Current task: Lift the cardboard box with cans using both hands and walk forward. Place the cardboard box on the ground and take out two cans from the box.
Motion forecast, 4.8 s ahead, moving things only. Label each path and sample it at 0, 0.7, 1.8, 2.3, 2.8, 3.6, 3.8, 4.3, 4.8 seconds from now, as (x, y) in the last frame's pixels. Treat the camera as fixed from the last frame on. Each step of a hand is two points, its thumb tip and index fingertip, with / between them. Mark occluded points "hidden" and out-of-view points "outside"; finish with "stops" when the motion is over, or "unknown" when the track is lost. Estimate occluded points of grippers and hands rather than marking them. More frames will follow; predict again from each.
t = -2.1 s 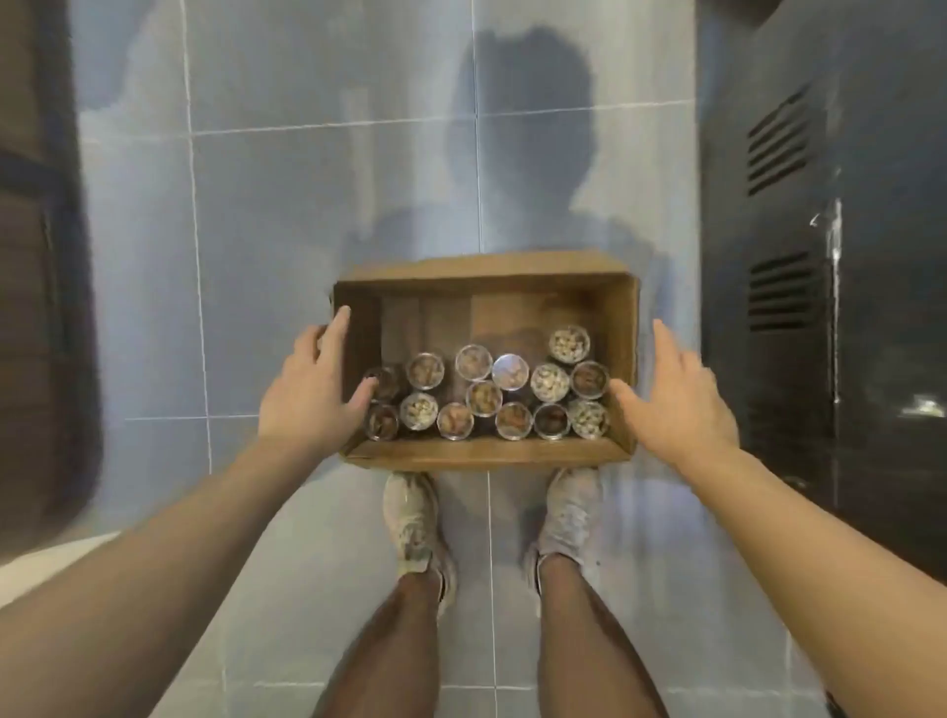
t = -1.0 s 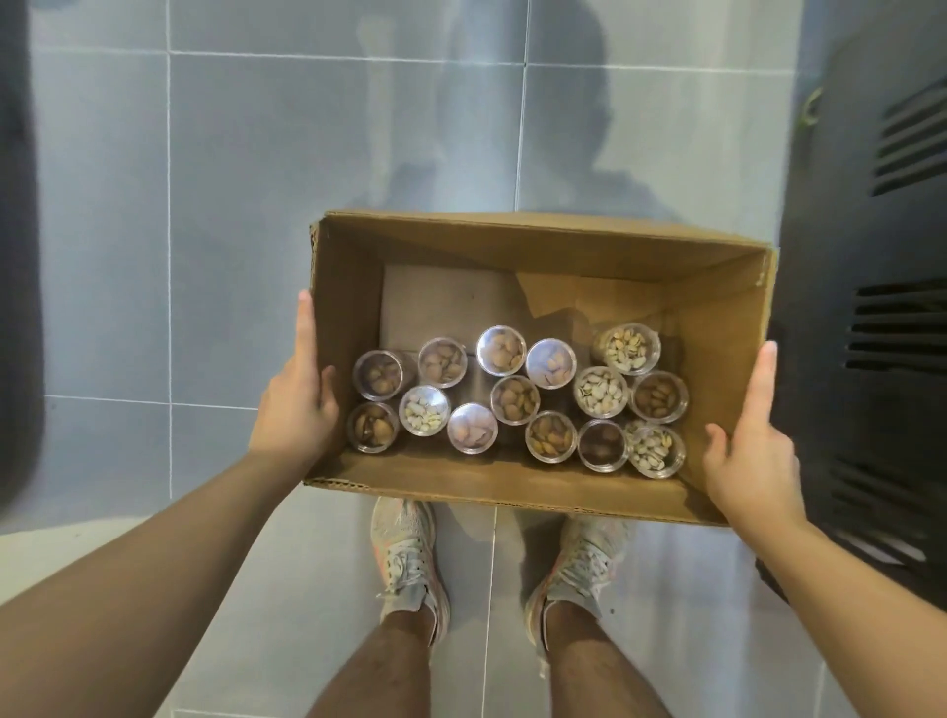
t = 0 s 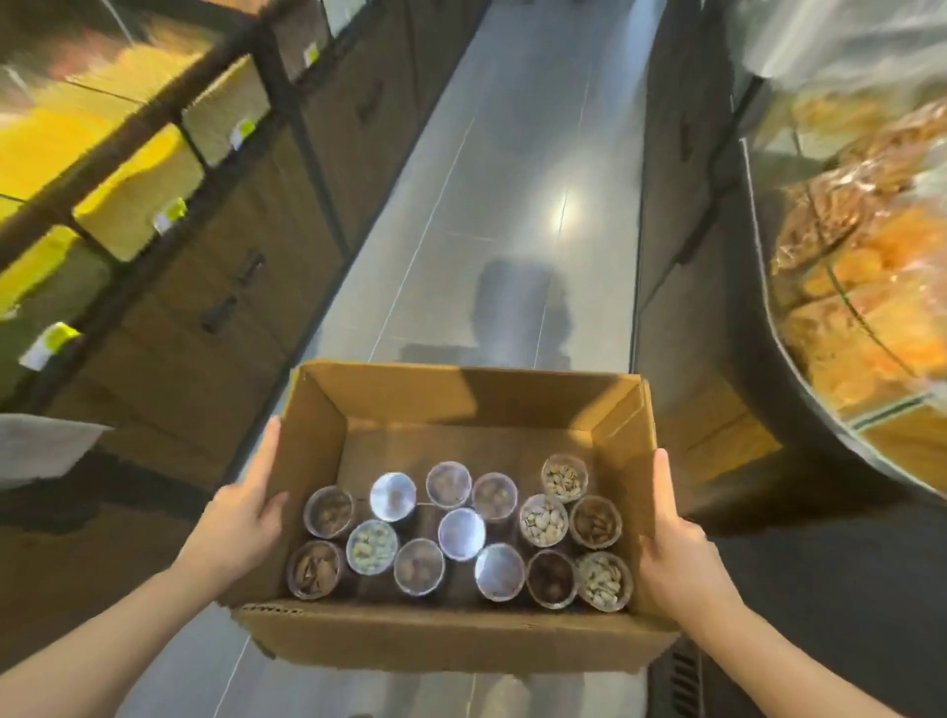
open cardboard box: (462, 514) (494, 140) outside outside (440, 66) (436, 136) stops
clear can of brown nuts: (394, 497) (447, 139) outside (453, 19) (433, 87) (433, 159) stops
clear can of brown nuts: (494, 496) (515, 147) outside (473, 11) (446, 77) (443, 146) stops
clear can of brown nuts: (448, 486) (483, 149) outside (460, 27) (438, 92) (435, 160) stops
clear can of pistachios: (564, 478) (562, 149) outside (483, 9) (451, 73) (443, 139) stops
clear can of brown nuts: (419, 567) (470, 176) (496, 2) (477, 32) (455, 97) (454, 166) stops
clear can of pistachios: (543, 521) (549, 157) outside (489, 8) (458, 74) (452, 142) stops
left hand: (286, 499)/(271, 415) (371, 162)/(364, 89) outside (433, 35)/(409, 9) (421, 95)/(400, 83) (427, 164)/(408, 160) (426, 165)/(407, 161) (430, 161)/(410, 155) (445, 171)/(424, 169)
right hand: (615, 531)/(665, 450) (593, 148)/(626, 84) outside outside (475, 55)/(459, 34) (462, 122)/(448, 109) (462, 123)/(447, 109) (452, 125)/(436, 109) (454, 156)/(428, 152)

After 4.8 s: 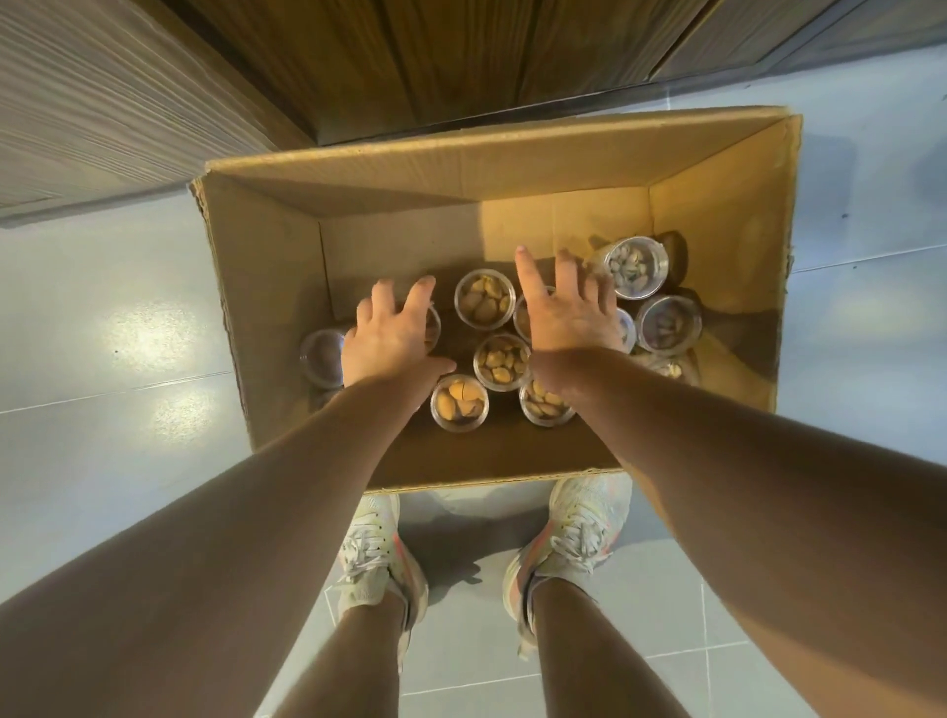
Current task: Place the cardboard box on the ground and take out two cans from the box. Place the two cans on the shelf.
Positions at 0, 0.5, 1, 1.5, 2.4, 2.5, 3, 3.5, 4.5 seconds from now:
clear can of brown nuts: (416, 326) (426, 285) hidden hidden hidden hidden hidden hidden hidden
clear can of brown nuts: (539, 315) (587, 287) hidden hidden hidden hidden hidden hidden hidden
left hand: (449, 362)/(426, 272) (448, 324)/(444, 237) unknown
right hand: (549, 355)/(526, 239) (567, 316)/(571, 226) unknown

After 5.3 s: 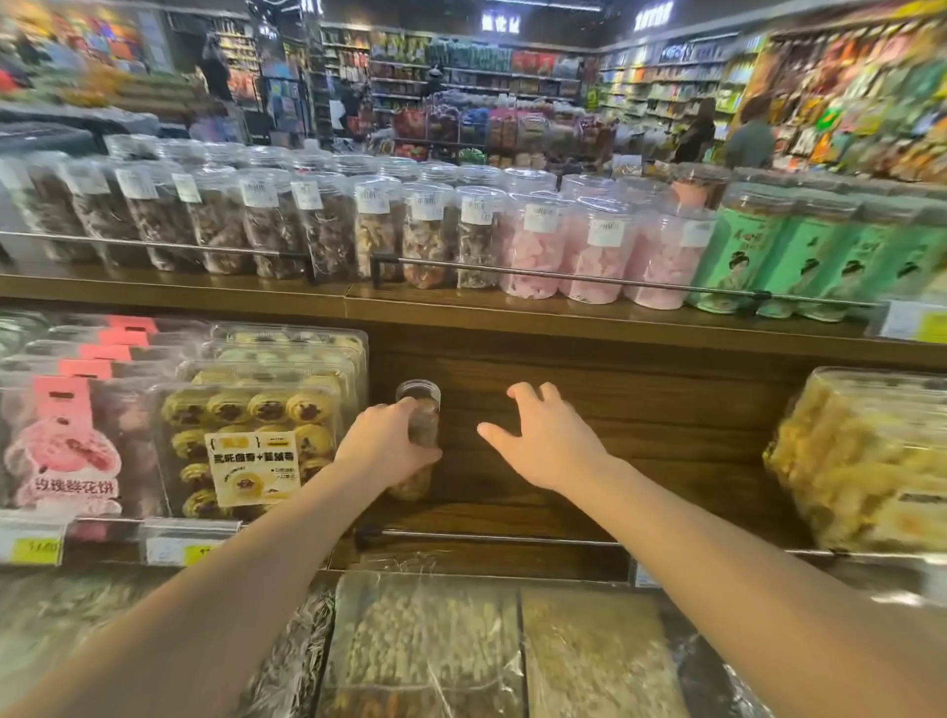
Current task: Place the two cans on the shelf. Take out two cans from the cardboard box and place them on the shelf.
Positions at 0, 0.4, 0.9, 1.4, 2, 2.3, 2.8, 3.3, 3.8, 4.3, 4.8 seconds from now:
left hand: (444, 448)/(423, 403) (441, 455)/(420, 399) (312, 560)/(293, 489) unknown
right hand: (481, 422)/(511, 383) (467, 440)/(497, 397) (384, 519)/(414, 444) unknown

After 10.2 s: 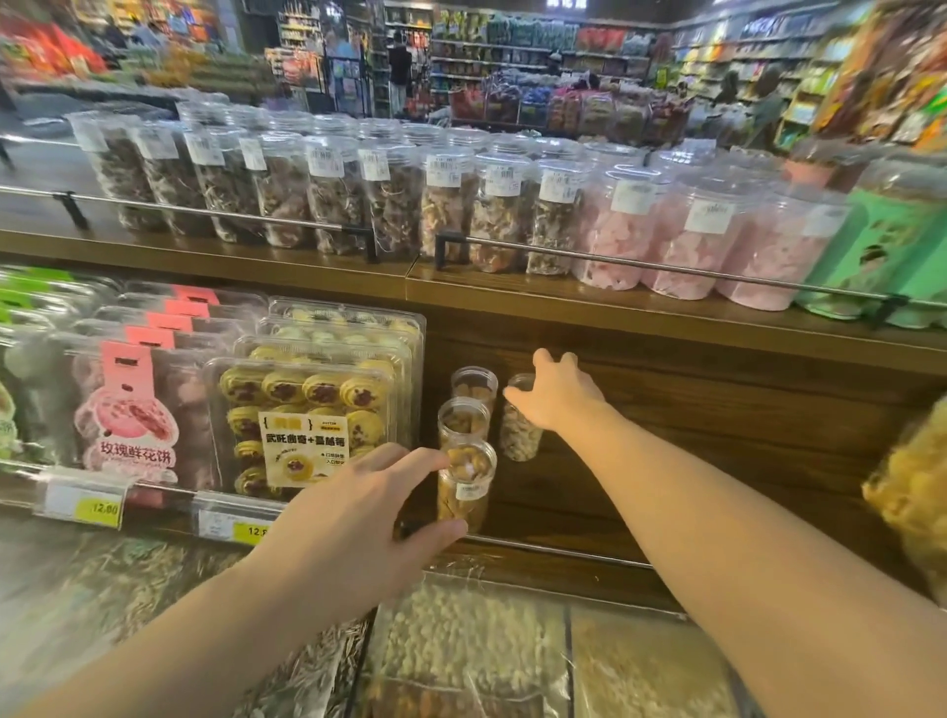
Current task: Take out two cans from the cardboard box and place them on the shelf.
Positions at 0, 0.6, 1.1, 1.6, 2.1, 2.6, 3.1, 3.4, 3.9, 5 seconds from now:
clear can of pistachios: (521, 417) (518, 396) stops
left hand: (474, 512)/(460, 438) (516, 693)/(468, 564) unknown
right hand: (508, 386)/(542, 350) (553, 542)/(578, 451) unknown

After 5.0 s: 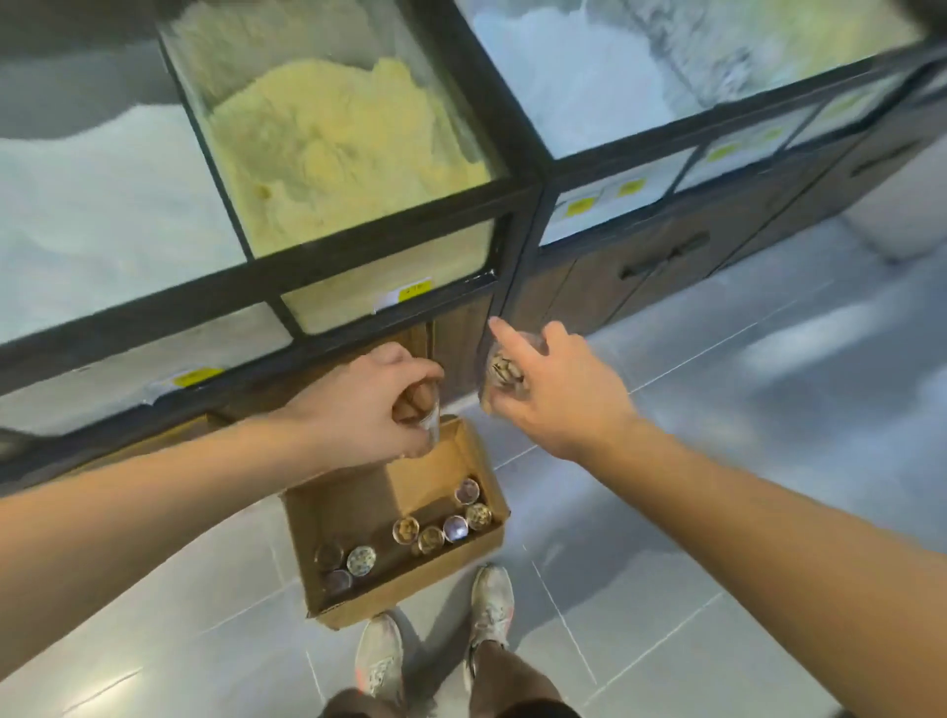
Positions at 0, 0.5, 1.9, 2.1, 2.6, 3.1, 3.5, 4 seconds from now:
clear can of pistachios: (506, 378) outside hidden hidden hidden hidden hidden hidden

